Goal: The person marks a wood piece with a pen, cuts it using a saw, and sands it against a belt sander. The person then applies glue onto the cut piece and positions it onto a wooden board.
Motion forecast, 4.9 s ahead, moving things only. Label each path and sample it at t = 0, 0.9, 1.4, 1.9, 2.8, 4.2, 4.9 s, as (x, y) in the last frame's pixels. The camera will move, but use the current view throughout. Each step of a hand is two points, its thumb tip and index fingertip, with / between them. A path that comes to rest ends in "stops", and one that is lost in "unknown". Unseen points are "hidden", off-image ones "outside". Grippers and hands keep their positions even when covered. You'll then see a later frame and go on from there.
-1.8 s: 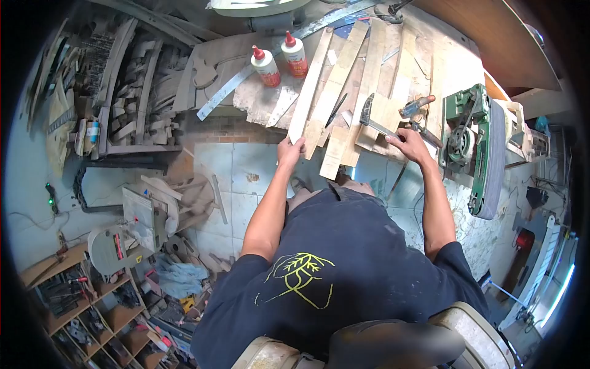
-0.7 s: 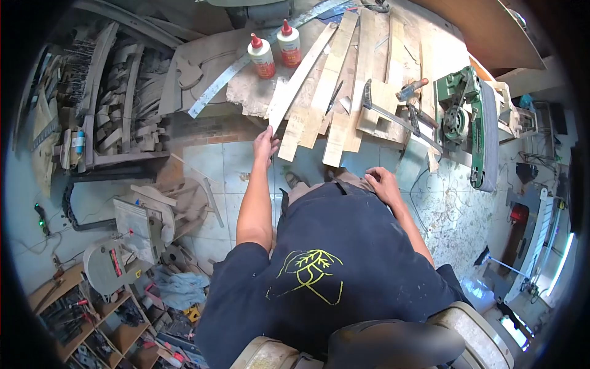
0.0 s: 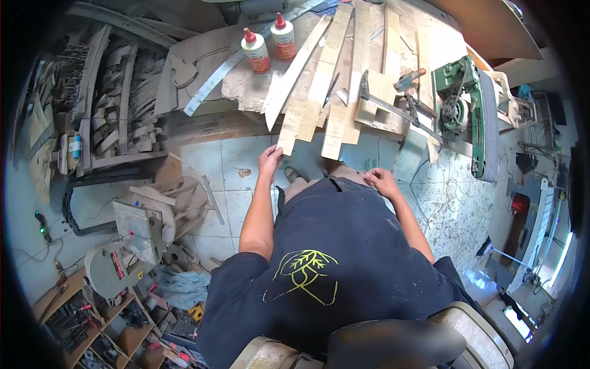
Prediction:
wood slat with angled end: (295, 70) (296, 71) (293, 80) (290, 84) stops
left hand: (281, 148)/(279, 146) (275, 129)/(277, 131) (271, 140)/(274, 142) (274, 143)/(272, 142) (291, 241)/(291, 241) (218, 262)/(220, 262) (207, 222)/(205, 225)
right hand: (367, 175)/(369, 176) (380, 186)/(381, 192) (377, 175)/(378, 180) (382, 182)/(385, 187) (356, 161)/(365, 164) (234, 170)/(241, 173) (209, 179)/(215, 176)

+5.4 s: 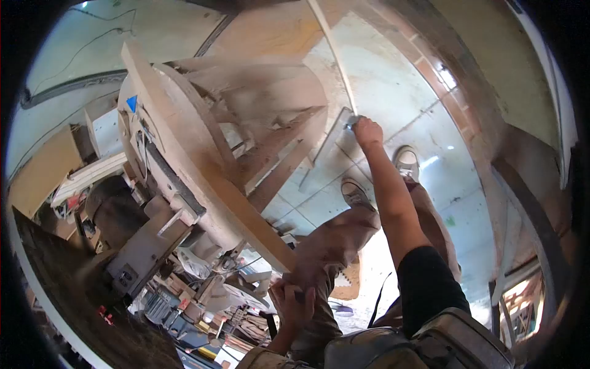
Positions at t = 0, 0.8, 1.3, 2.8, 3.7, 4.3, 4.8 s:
long thin wood strip: (334, 54) hidden hidden hidden hidden outside outside
left hand: (312, 290)/(297, 290) outside unknown
right hand: (357, 125)/(359, 126) outside outside unknown

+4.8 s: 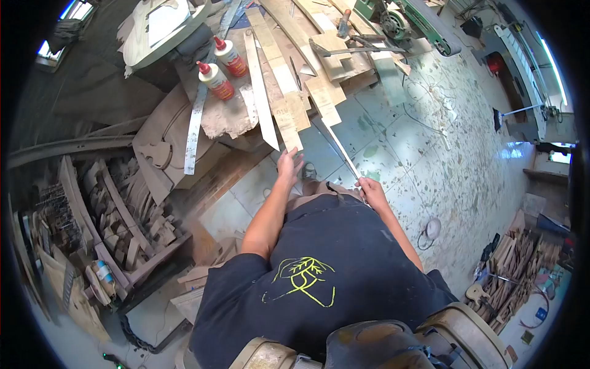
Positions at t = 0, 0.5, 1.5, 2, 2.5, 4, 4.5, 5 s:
wooden guitar neck blank: (281, 78) (281, 78) (281, 78) (281, 78) (281, 78) (282, 69) (270, 68) (265, 70)
long thin wood strip: (343, 153) (333, 143) (320, 157) (315, 159) (301, 155) (234, 137) (261, 164) (259, 172)
left hand: (296, 147)/(294, 146) (299, 169)/(295, 169) (293, 153)/(289, 150) (295, 147)/(297, 147) (281, 142)/(281, 139) (249, 75)/(243, 57) (260, 135)/(257, 130) (251, 135)/(251, 136)
right hand: (361, 178)/(357, 187) (349, 169)/(345, 175) (342, 176)/(343, 180) (339, 176)/(338, 181) (334, 171)/(334, 174) (291, 126)/(284, 128) (276, 133)/(271, 133) (264, 136)/(262, 136)

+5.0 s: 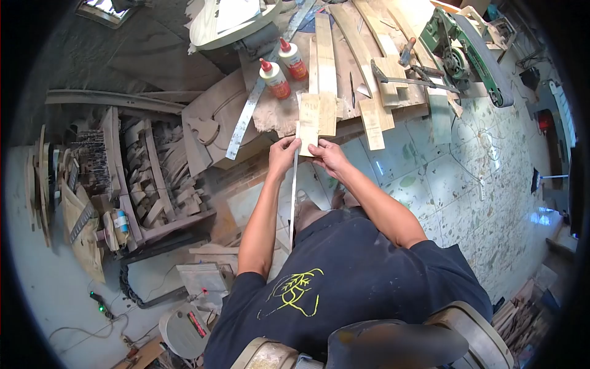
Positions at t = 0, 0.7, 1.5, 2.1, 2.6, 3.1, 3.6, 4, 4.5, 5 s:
wooden guitar neck blank: (324, 81) (335, 77) (328, 81) (330, 81) (326, 76) (336, 76) stops
long thin wood strip: (295, 175) (305, 161) (299, 168) (299, 167) (295, 167) (294, 128) (277, 183) (284, 135) (283, 88) (313, 58)
black pen: (352, 89) (352, 89) (352, 89) (352, 89) (352, 89) (352, 89) (352, 89) (350, 79) (354, 72) (325, 113)
left hand: (297, 140)/(297, 140) (312, 130)/(311, 131) (310, 136)/(304, 136) (309, 137)/(304, 135) (303, 132)/(302, 131) (294, 131)/(297, 132) (285, 144)/(286, 140) (287, 140)/(285, 132) (288, 104)/(289, 91) (326, 20)/(328, 19)
right hand: (309, 144)/(307, 144) (324, 137)/(320, 136) (317, 140)/(311, 136) (316, 141)/(312, 137) (311, 138)/(311, 136) (328, 138)/(327, 138) (335, 151)/(342, 150) (352, 82)/(354, 80) (356, 78)/(357, 77) (313, 107)/(315, 107)

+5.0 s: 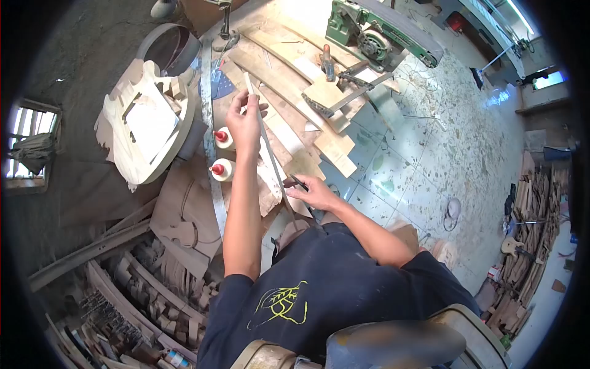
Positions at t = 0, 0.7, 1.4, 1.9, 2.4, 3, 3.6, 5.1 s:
long thin wood strip: (270, 152) (300, 131) (299, 121) stops
black pen: (299, 183) (312, 148) (329, 136) (370, 157) (361, 156) (333, 154) (324, 178) (308, 152)
white headstock template: (266, 178) (266, 178) (266, 178) (264, 179) (262, 188) (297, 177) (302, 180) (301, 175)
left hand: (253, 95)/(251, 89) (260, 105)/(250, 103) (285, 187)/(280, 185) (278, 197)/(276, 210) (272, 212)/(275, 216) (300, 203)/(305, 203) (300, 208)/(306, 210) (305, 203)/(298, 205)
right hand: (288, 188)/(287, 183) (310, 152)/(311, 152) (329, 141)/(330, 138) (363, 162)/(366, 166) (354, 161)/(357, 165) (337, 164)/(339, 157) (327, 186)/(325, 184) (310, 163)/(311, 154)

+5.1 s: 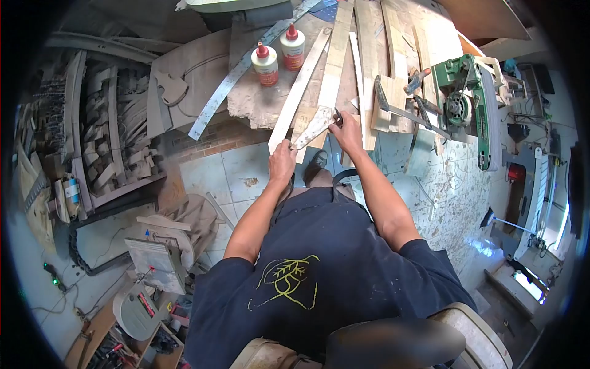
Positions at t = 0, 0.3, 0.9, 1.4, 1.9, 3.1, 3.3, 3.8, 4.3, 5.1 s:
black pen: (338, 116) (340, 116) (340, 113) (340, 112) (339, 113) (341, 111) (349, 110) (347, 100) (302, 123) (291, 133)
white headstock template: (314, 127) (314, 127) (314, 126) (314, 126) (313, 126) (320, 119) (320, 119) (312, 126) (312, 128) (322, 116)
left hand: (295, 151)/(288, 146) (295, 151)/(289, 147) (294, 150)/(288, 146) (293, 149)/(288, 148) (291, 148)/(287, 147) (329, 151)/(323, 126) (329, 150)/(324, 124) (336, 152)/(324, 128) (333, 153)/(323, 131) (330, 151)/(322, 137)
right hand: (332, 125)/(339, 121) (334, 121)/(340, 122) (334, 119)/(338, 119) (334, 118)/(338, 118) (333, 117)/(339, 119) (335, 118)/(340, 119) (345, 117)/(343, 114) (347, 107)/(345, 93) (296, 127)/(295, 128) (289, 143)/(292, 138)

